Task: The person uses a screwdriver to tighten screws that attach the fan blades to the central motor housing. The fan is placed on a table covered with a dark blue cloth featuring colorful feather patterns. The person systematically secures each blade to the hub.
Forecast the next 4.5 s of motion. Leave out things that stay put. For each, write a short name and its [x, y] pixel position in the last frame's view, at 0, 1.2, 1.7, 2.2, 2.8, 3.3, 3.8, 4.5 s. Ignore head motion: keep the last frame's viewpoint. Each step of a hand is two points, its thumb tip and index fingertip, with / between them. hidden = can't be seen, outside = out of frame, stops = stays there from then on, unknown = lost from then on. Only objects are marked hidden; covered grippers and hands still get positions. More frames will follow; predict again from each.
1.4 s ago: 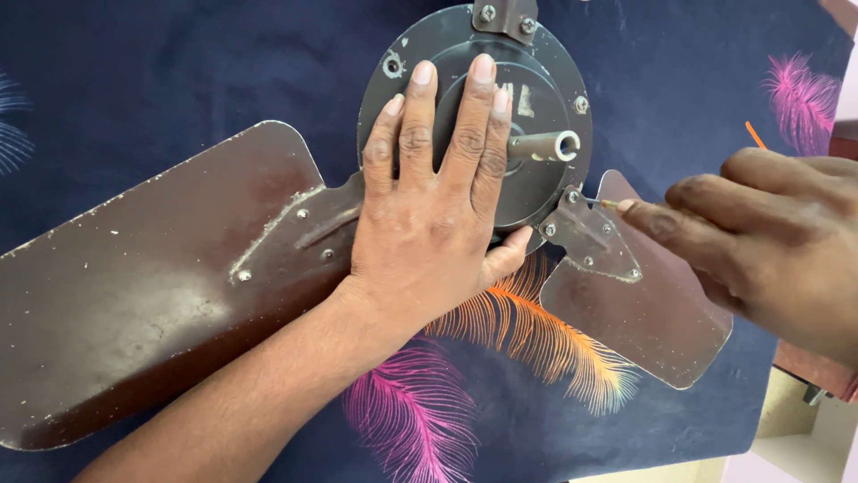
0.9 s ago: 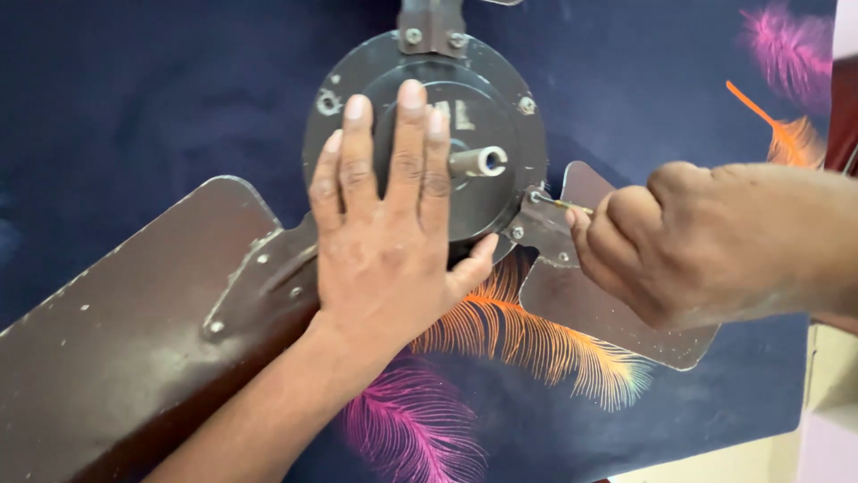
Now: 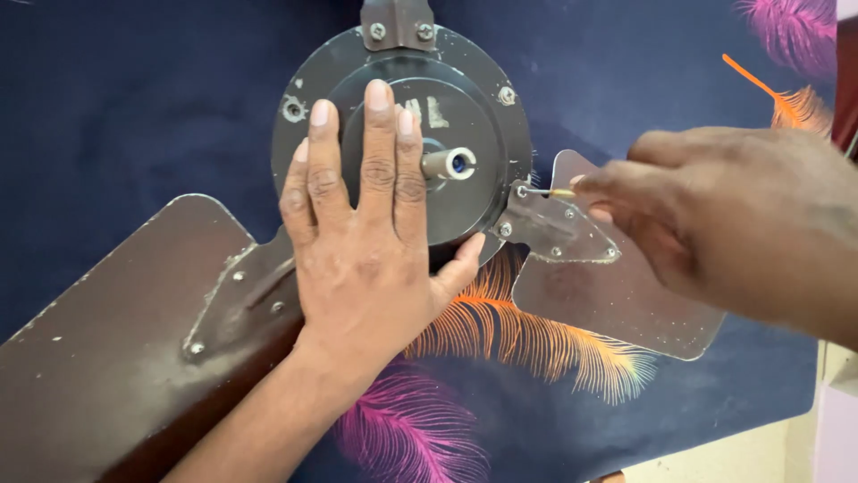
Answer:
three-blade ceiling fan: [402, 150] [411, 179] [391, 195] [417, 107] [415, 153] [412, 171] [417, 171] [397, 139]
yellow screwdriver: [576, 196] [567, 212] [594, 225] [580, 233] [609, 190] [591, 183] [583, 179] [542, 168]
left hand: [472, 235]/[401, 109] [471, 263]/[401, 128] [449, 282]/[379, 123] [378, 201]/[393, 34] [449, 231]/[419, 72] [458, 244]/[427, 93] [466, 250]/[434, 93] [464, 233]/[428, 68]
right hand: [607, 217]/[575, 182] [629, 256]/[577, 206] [647, 251]/[619, 231] [628, 256]/[598, 237] [671, 216]/[625, 190] [662, 212]/[594, 184] [651, 213]/[593, 170] [594, 202]/[595, 173]

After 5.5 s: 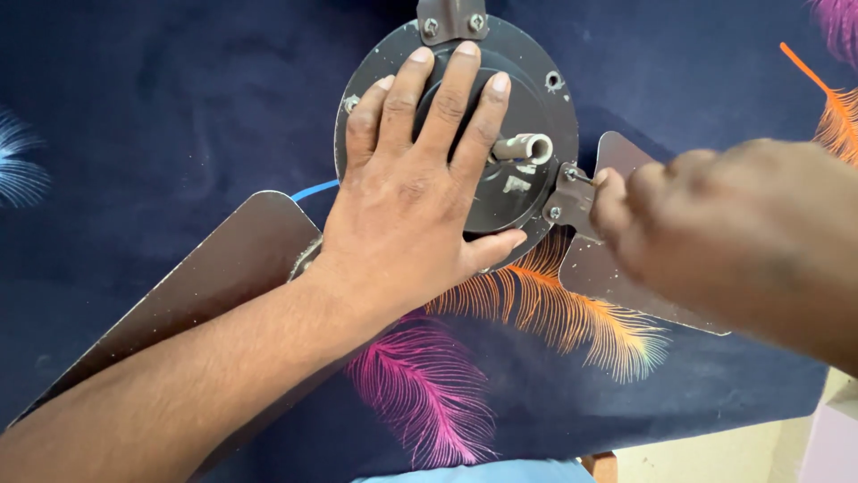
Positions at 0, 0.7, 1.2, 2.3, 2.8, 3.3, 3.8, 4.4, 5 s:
three-blade ceiling fan: [456, 144] [458, 149] [455, 151] [449, 156] [453, 151] [463, 147] [467, 136] [470, 139] [476, 147]
yellow screwdriver: [595, 182] [616, 191] [638, 172] [646, 168] [671, 162] [664, 164] [678, 177] [707, 159] [686, 155]
left hand: [513, 238]/[499, 76] [509, 239]/[497, 80] [511, 239]/[491, 78] [507, 239]/[481, 82] [511, 238]/[486, 78] [514, 239]/[492, 79] [517, 232]/[500, 72] [518, 231]/[493, 73] [542, 234]/[489, 75]
right hand: [652, 222]/[617, 174] [661, 209]/[616, 184] [648, 183]/[636, 171] [666, 174]/[703, 143] [687, 156]/[766, 152] [647, 168]/[749, 154] [663, 165]/[768, 174] [684, 163]/[803, 156] [677, 162]/[765, 145]

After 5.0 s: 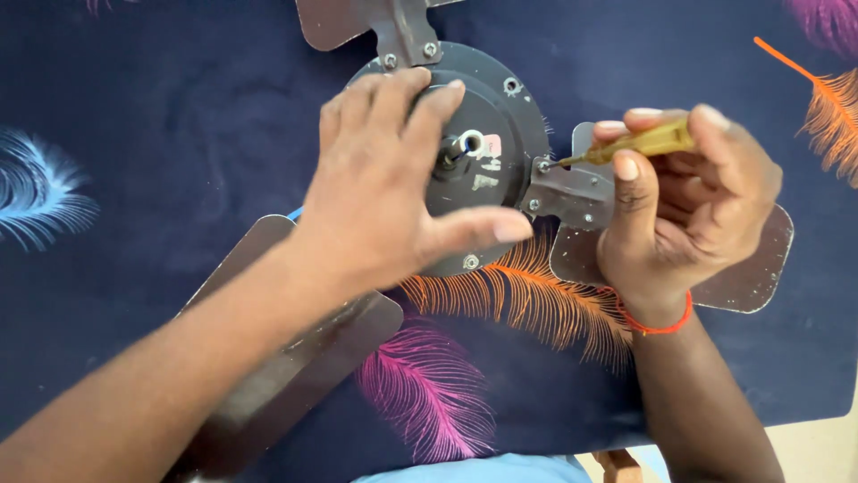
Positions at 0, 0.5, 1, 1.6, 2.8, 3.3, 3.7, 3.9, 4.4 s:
yellow screwdriver: [630, 146] [622, 132] [632, 125] [623, 131] [619, 169] [662, 147] [638, 143] [628, 141] [613, 134]
left hand: [505, 232]/[441, 92] [525, 149]/[523, 88] [524, 153]/[506, 93] [523, 152]/[504, 90] [523, 147]/[504, 89] [522, 149]/[504, 89] [518, 147]/[495, 97] [519, 148]/[489, 105] [515, 147]/[484, 109]
right hand: [625, 153]/[698, 130] [603, 144]/[680, 104] [620, 134]/[693, 101] [598, 138]/[681, 110] [597, 170]/[681, 148] [643, 155]/[745, 136] [617, 138]/[712, 133] [604, 138]/[695, 129] [594, 131]/[674, 117]

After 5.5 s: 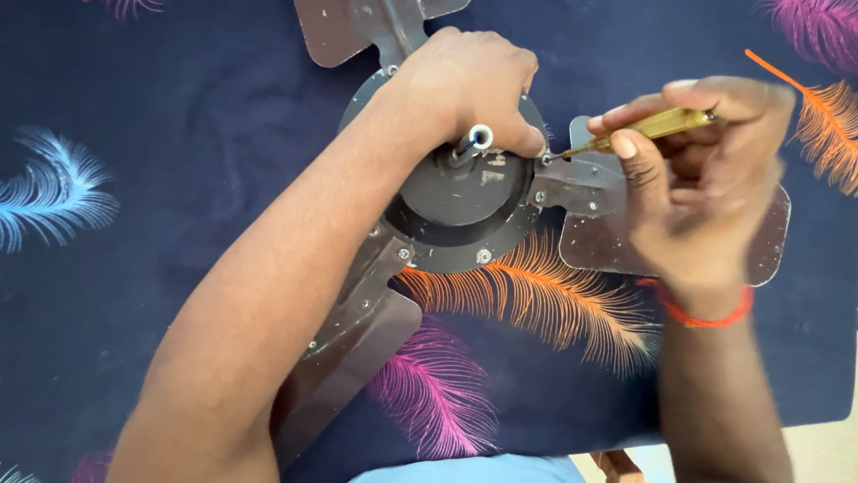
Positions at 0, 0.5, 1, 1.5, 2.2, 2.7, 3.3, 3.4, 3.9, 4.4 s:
yellow screwdriver: [641, 131] [595, 153] [616, 135] [579, 155] [565, 168] [579, 164] [592, 207] [609, 217] [603, 216] [599, 216]
left hand: [527, 150]/[509, 87] outside/[474, 0] [493, 172]/[470, 89] [485, 159]/[466, 78] [483, 161]/[475, 83] [485, 161]/[478, 79] [487, 161]/[485, 87] stops
right hand: [611, 132]/[676, 101] [601, 170]/[601, 136] [619, 160]/[610, 125] [621, 169]/[617, 146] [616, 202]/[580, 151] [608, 171]/[619, 162] [653, 235]/[611, 207] [658, 253]/[608, 223] [652, 258]/[605, 229] [656, 240]/[598, 217]

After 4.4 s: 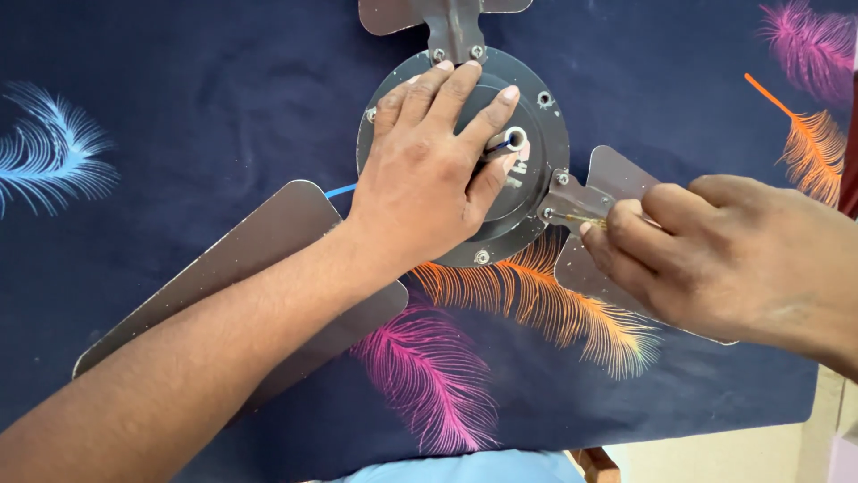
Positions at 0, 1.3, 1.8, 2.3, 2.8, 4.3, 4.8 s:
three-blade ceiling fan: [463, 157] [455, 145] [476, 180] [473, 206] [466, 209] [455, 196] [457, 192]
yellow screwdriver: [601, 223] [584, 220] [650, 160] [607, 93] [569, 72] [534, 5] outside
left hand: [509, 156]/[510, 91] [501, 164]/[510, 86] [516, 185]/[538, 118] [503, 203]/[453, 122] [512, 214]/[459, 131] [496, 205]/[472, 144] [491, 202]/[470, 141]
right hand: [651, 247]/[601, 222] [632, 253]/[621, 236] [677, 184]/[664, 164] [635, 115]/[616, 88] [650, 91]/[581, 54] outside outside

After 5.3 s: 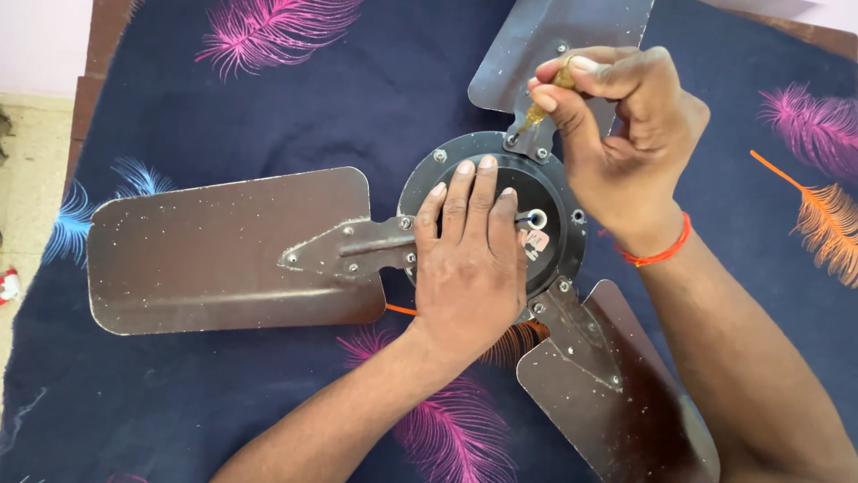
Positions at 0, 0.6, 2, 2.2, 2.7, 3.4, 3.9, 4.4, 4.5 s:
yellow screwdriver: [544, 102] [542, 100] [616, 116] [614, 112] [602, 113] [596, 108] [595, 113] [583, 125] [569, 141]
right hand: [549, 83]/[587, 81] [548, 96]/[554, 58] [617, 112]/[641, 76] [612, 107]/[641, 68] [594, 105]/[650, 81] [602, 111]/[650, 92] [592, 110]/[663, 93] [590, 124]/[635, 101] [579, 123]/[630, 98]

